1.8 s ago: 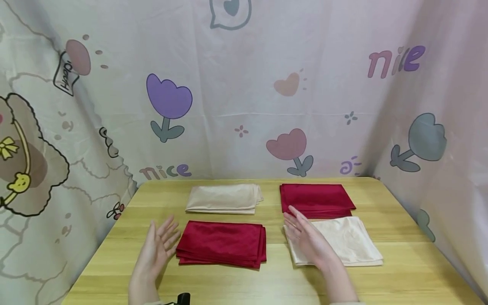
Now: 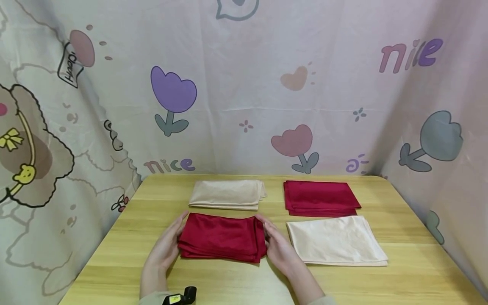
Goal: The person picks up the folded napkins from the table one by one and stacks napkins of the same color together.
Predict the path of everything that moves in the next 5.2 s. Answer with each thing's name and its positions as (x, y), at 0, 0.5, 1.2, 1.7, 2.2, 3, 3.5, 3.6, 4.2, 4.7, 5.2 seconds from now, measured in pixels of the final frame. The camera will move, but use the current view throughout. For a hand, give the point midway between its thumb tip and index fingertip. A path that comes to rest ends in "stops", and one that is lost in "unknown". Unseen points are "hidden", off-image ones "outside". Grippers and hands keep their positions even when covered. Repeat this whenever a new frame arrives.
folded red satin napkin: (223, 237) (223, 238) (223, 237) (225, 237) (229, 233) (232, 228) (234, 227) (235, 225) (241, 223) (246, 223) (254, 223)
left hand: (177, 217) (181, 218) (192, 223) (196, 226) (200, 224) (203, 220) (204, 219) (205, 219) (209, 218) (215, 218) (221, 218)
right hand: (256, 220) (254, 225) (244, 236) (246, 235) (248, 232) (253, 231) (256, 229) (258, 228) (264, 225) (270, 225) (278, 224)

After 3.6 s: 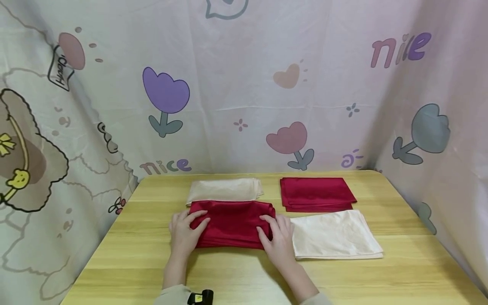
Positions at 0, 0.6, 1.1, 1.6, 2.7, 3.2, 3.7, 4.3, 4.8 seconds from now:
folded red satin napkin: (232, 224) (237, 221) (243, 221) (250, 220) (268, 223) (275, 219) (282, 217) (286, 214) (291, 210)
left hand: (202, 218) (206, 217) (211, 217) (217, 217) (233, 219) (240, 216) (246, 214) (252, 211) (257, 207)
right hand: (254, 226) (261, 222) (266, 222) (274, 221) (294, 225) (303, 222) (309, 222) (312, 218) (317, 214)

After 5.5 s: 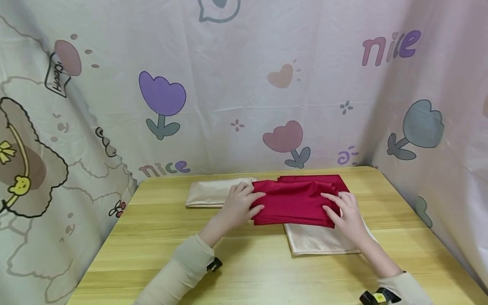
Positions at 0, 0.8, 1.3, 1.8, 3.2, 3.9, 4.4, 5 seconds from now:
folded red satin napkin: (294, 202) (303, 195) (308, 188) (313, 187) (319, 186) (318, 185) stops
left hand: (260, 202) (268, 196) (274, 190) (280, 188) (291, 188) stops
right hand: (321, 204) (329, 193) (335, 187) (341, 185) (344, 182) (340, 182) (337, 182) (335, 183)

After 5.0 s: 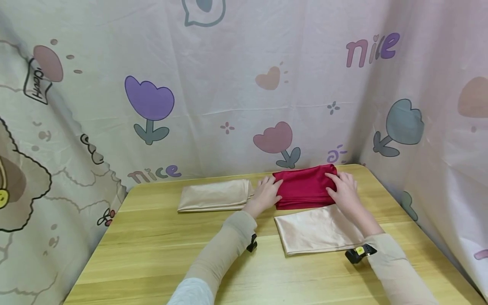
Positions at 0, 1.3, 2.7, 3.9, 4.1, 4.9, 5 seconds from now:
left hand: (279, 189) (278, 194) (273, 191) (268, 185) stops
right hand: (324, 181) (320, 185) (322, 188) (338, 185) (342, 185) (349, 187) (349, 188)

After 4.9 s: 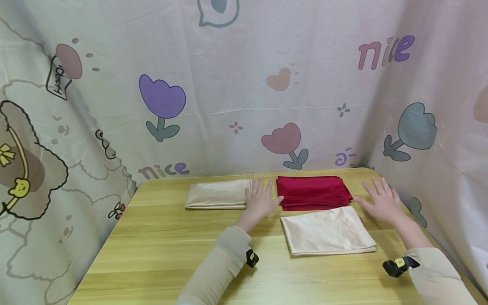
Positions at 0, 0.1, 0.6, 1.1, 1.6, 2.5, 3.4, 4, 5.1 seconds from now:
right hand: (358, 191) (358, 192) (356, 199) (361, 205) (368, 208) (369, 216) (369, 217) (363, 217) (346, 223)

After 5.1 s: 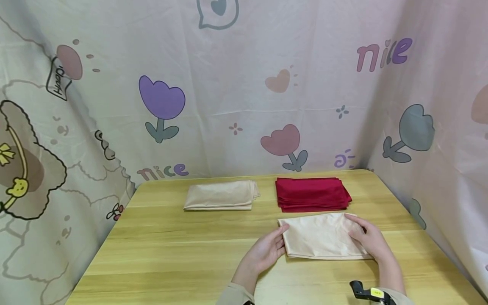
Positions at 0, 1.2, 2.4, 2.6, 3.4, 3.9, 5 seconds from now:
folded cream satin napkin: (324, 236) (322, 234) (322, 238) (322, 237) (317, 234) (316, 232) (308, 223)
left hand: (282, 229) (291, 233) (291, 234) (291, 234) (287, 230) (285, 229) (276, 224)
right hand: (346, 225) (342, 220) (346, 222) (346, 221) (332, 216) (330, 223) (325, 216)

